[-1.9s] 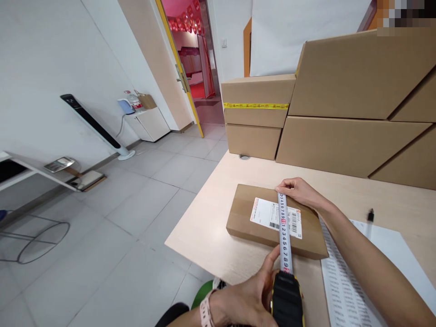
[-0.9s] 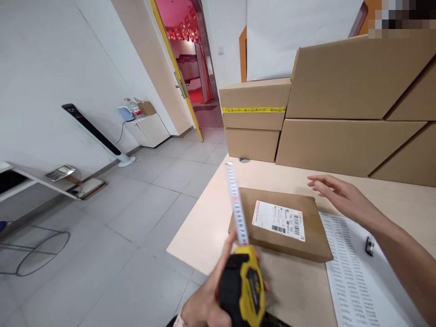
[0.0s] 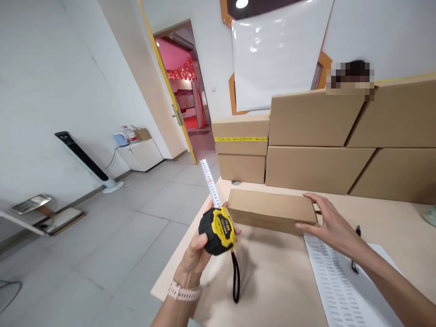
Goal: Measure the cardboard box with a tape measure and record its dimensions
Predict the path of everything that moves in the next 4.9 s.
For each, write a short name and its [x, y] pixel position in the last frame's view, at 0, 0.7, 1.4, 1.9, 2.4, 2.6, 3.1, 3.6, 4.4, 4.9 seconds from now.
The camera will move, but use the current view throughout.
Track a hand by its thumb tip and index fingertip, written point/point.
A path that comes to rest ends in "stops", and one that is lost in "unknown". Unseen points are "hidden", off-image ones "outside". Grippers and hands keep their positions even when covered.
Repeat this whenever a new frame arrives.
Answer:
small flat cardboard box with shipping label: [272, 213] [270, 209] [270, 209] [270, 209] [270, 209] [270, 209] [270, 209] [268, 209] [257, 212] [256, 212]
yellow and black tape measure: [218, 231] [239, 262] [242, 267] [245, 270] [245, 271] [245, 271] [245, 272] [227, 286] [222, 272] [244, 293]
left hand: [208, 237]/[212, 199] [218, 250]/[256, 230] [222, 256]/[259, 234] [223, 262]/[258, 237] [225, 262]/[258, 238] [224, 262]/[258, 238] [224, 265]/[258, 237] [214, 324]/[240, 242] [209, 302]/[242, 248] [232, 312]/[266, 258]
right hand: [298, 222]/[303, 195] [289, 182]/[278, 183] [270, 186]/[262, 190] [270, 183]/[266, 196] [270, 182]/[264, 192] [270, 183]/[266, 193] [270, 184]/[268, 196] [289, 206]/[282, 182] [299, 217]/[280, 211] [310, 261]/[295, 250]

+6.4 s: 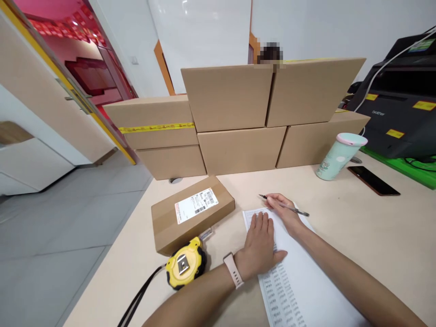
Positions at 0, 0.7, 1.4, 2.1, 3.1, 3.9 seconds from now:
black pen: [285, 206] [292, 201] stops
right hand: [270, 195]/[269, 198] [267, 200]/[277, 207] stops

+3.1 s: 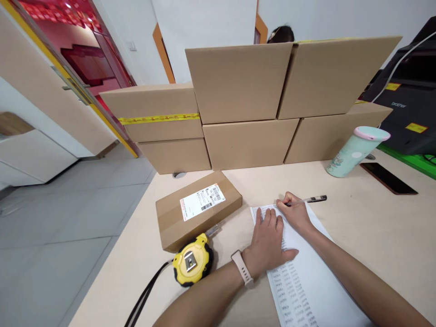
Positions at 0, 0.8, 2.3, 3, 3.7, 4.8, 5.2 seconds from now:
black pen: [304, 201] [304, 200] [306, 200] [305, 199] [305, 200] [308, 206] [286, 227]
left hand: [300, 253]/[282, 218] [300, 253]/[281, 218] [300, 253]/[281, 217] [300, 253]/[281, 217] [300, 254]/[282, 218] [299, 253]/[281, 217] [299, 292]/[283, 244]
right hand: [278, 200]/[288, 207] [279, 201]/[288, 206] [282, 200]/[290, 206] [282, 201]/[289, 206] [282, 201]/[289, 206] [282, 195]/[286, 198] [290, 200]/[281, 195]

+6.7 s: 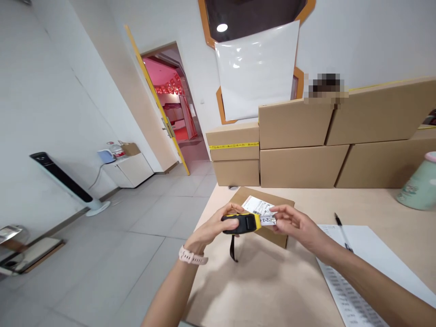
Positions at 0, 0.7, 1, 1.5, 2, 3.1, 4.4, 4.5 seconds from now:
yellow and black tape measure: [241, 223] [227, 189] [229, 198] [224, 203] [223, 205] [217, 210] stops
left hand: [239, 221]/[244, 212] [226, 180]/[229, 181] [228, 190]/[231, 192] [223, 195]/[220, 196] [222, 195]/[221, 200] [215, 199]/[215, 205] stops
right hand: [276, 219]/[270, 213] [300, 214]/[301, 212] [310, 212]/[309, 211] [296, 197]/[294, 195] [294, 201]/[291, 199] stops

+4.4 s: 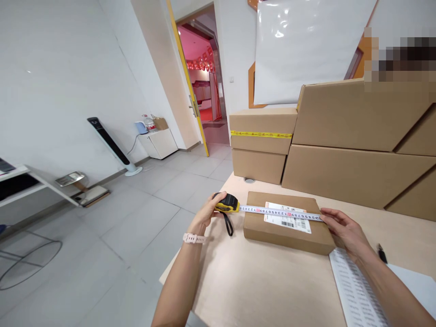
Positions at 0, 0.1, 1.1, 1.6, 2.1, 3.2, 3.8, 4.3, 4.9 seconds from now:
yellow and black tape measure: [228, 203] [228, 204] [228, 204] [228, 204] [228, 204] hidden [307, 317] [304, 323] outside
right hand: [319, 214]/[320, 211] [320, 215]/[321, 211] [320, 214]/[321, 210] [319, 214]/[321, 211] [320, 214]/[321, 210] [329, 196]/[324, 196] [281, 191]/[280, 192] [282, 195]/[284, 197] [282, 195]/[284, 197]

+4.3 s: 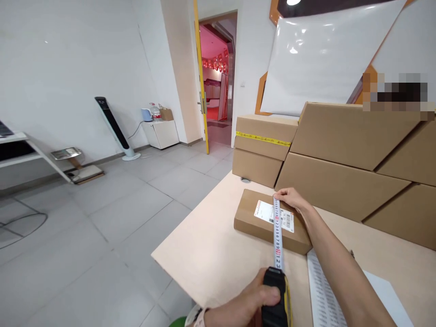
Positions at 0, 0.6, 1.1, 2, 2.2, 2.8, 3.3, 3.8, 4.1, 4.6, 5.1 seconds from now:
small flat cardboard box with shipping label: [272, 221] [272, 221] [272, 221] [272, 221] [272, 221] [269, 219] [260, 222] [268, 226] [275, 224] [279, 210] [279, 210]
yellow and black tape measure: [276, 296] [270, 300] [270, 300] [265, 298] [240, 272] [231, 213] [215, 208] [216, 219] [218, 211] [251, 267] [262, 287]
left hand: [277, 296]/[282, 280] [268, 288]/[275, 279] [268, 288]/[276, 279] [260, 288]/[273, 274] [236, 280]/[242, 238] [226, 204]/[242, 200] [213, 212]/[223, 192] [211, 221]/[226, 199] [212, 215]/[228, 188] [239, 246]/[266, 245] [252, 285]/[277, 284]
right hand: [273, 197]/[275, 199] [274, 197]/[275, 199] [274, 197]/[275, 199] [277, 191]/[277, 194] [306, 194]/[300, 195] [308, 232]/[307, 217] [286, 267]/[289, 268] [287, 262]/[296, 252] [311, 234]/[311, 237] [324, 194]/[311, 195] [296, 186]/[288, 187]

